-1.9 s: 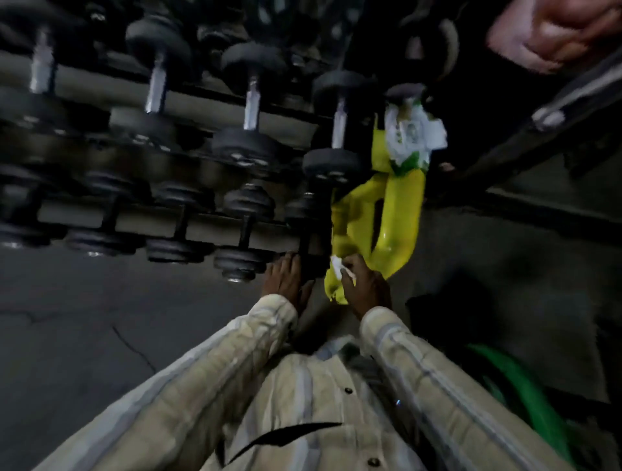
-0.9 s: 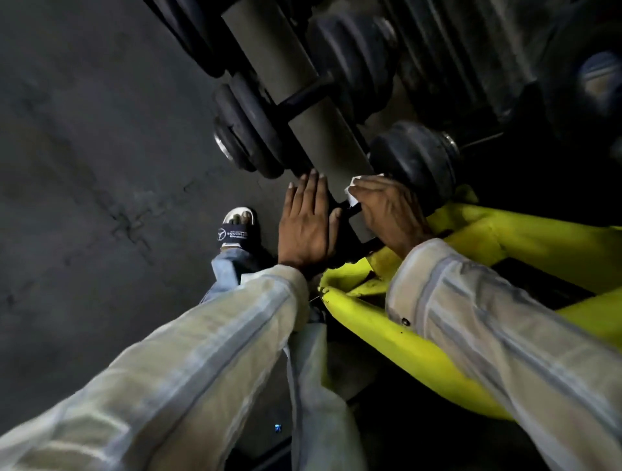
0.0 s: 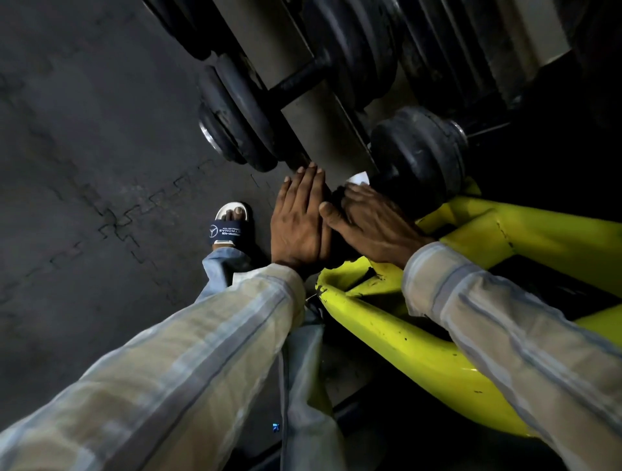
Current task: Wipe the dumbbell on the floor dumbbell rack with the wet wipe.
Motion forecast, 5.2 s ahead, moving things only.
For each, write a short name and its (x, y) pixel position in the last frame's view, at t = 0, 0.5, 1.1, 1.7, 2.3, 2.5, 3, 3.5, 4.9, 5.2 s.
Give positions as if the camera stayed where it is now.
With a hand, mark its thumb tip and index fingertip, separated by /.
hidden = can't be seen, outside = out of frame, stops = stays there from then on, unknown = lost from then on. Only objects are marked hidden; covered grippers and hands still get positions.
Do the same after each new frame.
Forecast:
white wet wipe: (359, 180) (364, 176) (373, 181) (385, 191) (383, 189) (378, 190) (364, 205) (373, 190) (373, 203) (373, 205)
right hand: (325, 204)/(343, 205) (315, 189)/(345, 219) (338, 186)/(370, 178) (382, 182)/(388, 158) (397, 165)/(390, 168) (393, 169)/(383, 170) (387, 172)/(361, 182) (404, 176)/(373, 185) (370, 195)/(366, 203) (372, 205)/(378, 197)

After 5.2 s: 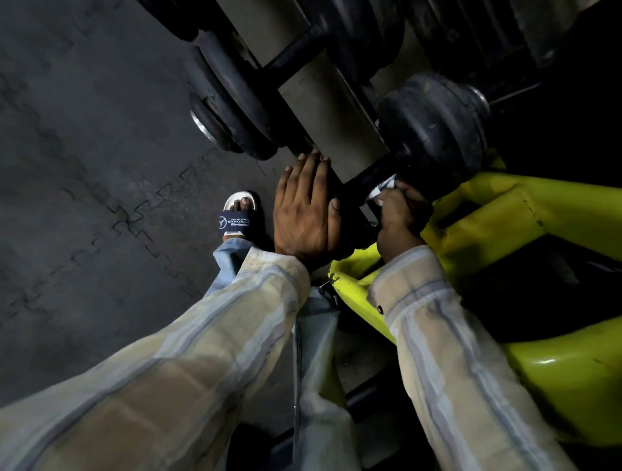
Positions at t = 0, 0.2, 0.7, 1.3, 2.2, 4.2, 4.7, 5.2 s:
white wet wipe: (382, 188) (381, 186) (375, 161) (381, 162) (350, 164) hidden hidden (275, 44)
left hand: (335, 192)/(321, 160) (337, 193)/(324, 160) (337, 193)/(323, 160) (336, 193)/(322, 160) (332, 193)/(324, 161) (220, 37)/(214, 25) unknown
right hand: (381, 188)/(388, 178) (396, 173)/(389, 167) (383, 183)/(386, 173) (359, 175)/(381, 158) (358, 160)/(344, 160) outside/(224, 47) unknown

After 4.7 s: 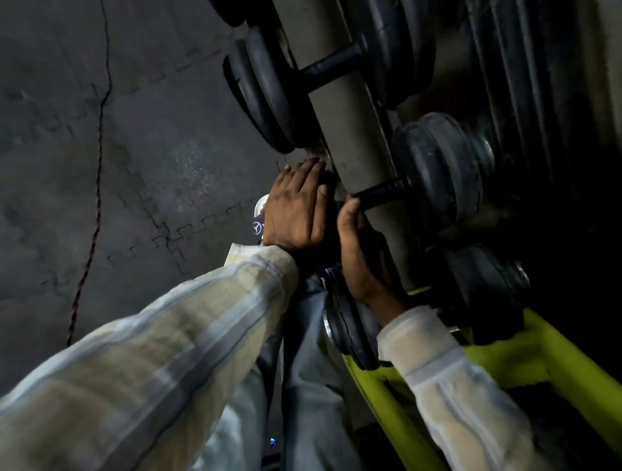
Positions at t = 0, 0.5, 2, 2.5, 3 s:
white wet wipe: hidden (362, 187) (376, 208) (371, 201) (366, 195)

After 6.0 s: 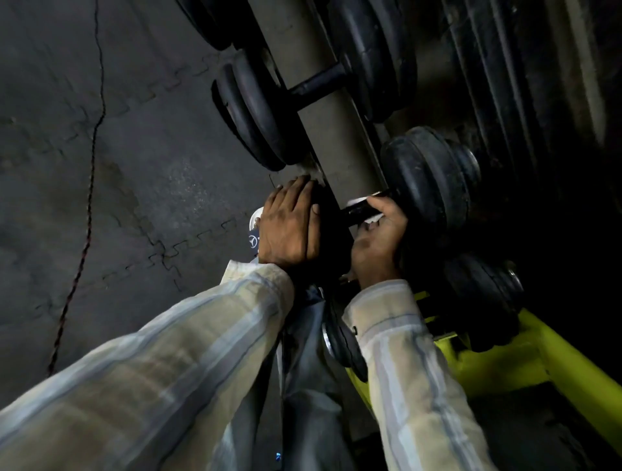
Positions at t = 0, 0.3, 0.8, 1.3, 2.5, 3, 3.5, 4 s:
white wet wipe: (367, 208) (357, 202) (339, 184) (298, 60) hidden (272, 65) (286, 65) hidden
left hand: (313, 204)/(306, 185) (316, 206)/(310, 189) (311, 199)/(308, 165) (254, 69)/(251, 41) (247, 67)/(246, 46) stops
right hand: (365, 197)/(368, 193) (344, 230)/(349, 224) (344, 182)/(346, 165) (314, 64)/(311, 68) (248, 53)/(284, 47) (262, 68)/(283, 70) (306, 46)/(290, 70) (299, 87)/(289, 81)

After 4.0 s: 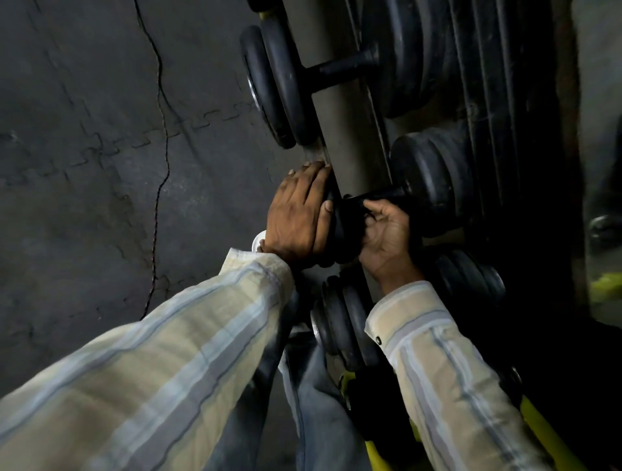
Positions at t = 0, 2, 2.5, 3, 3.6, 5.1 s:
white wet wipe: hidden (384, 200) (392, 183) (382, 185) (395, 177) (393, 185)
right hand: (364, 206)/(357, 203) (341, 216)/(383, 202) (344, 224)/(379, 185) (343, 199)/(366, 189) (333, 184)/(367, 207) (354, 201)/(389, 193)

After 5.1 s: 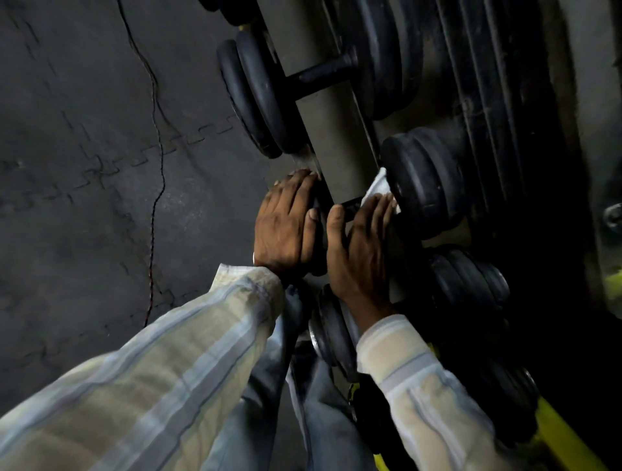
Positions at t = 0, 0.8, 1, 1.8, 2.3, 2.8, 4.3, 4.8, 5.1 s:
white wet wipe: (380, 188) (369, 190) (356, 194) (328, 146) (306, 36) (307, 26) hidden hidden hidden
left hand: (312, 205)/(310, 174) (312, 206)/(309, 175) (313, 206)/(310, 176) (284, 140)/(283, 98) (259, 35)/(249, 17) (250, 29)/(252, 13) (248, 38)/(246, 27) (245, 32)/(246, 20) (246, 32)/(246, 22)
right hand: (338, 207)/(378, 196) (373, 190)/(378, 181) (357, 208)/(348, 194) (338, 153)/(335, 137) (318, 41)/(309, 23) (253, 49)/(305, 70) (239, 6)/(291, 20) (294, 15)/(285, 79) (304, 58)/(305, 58)

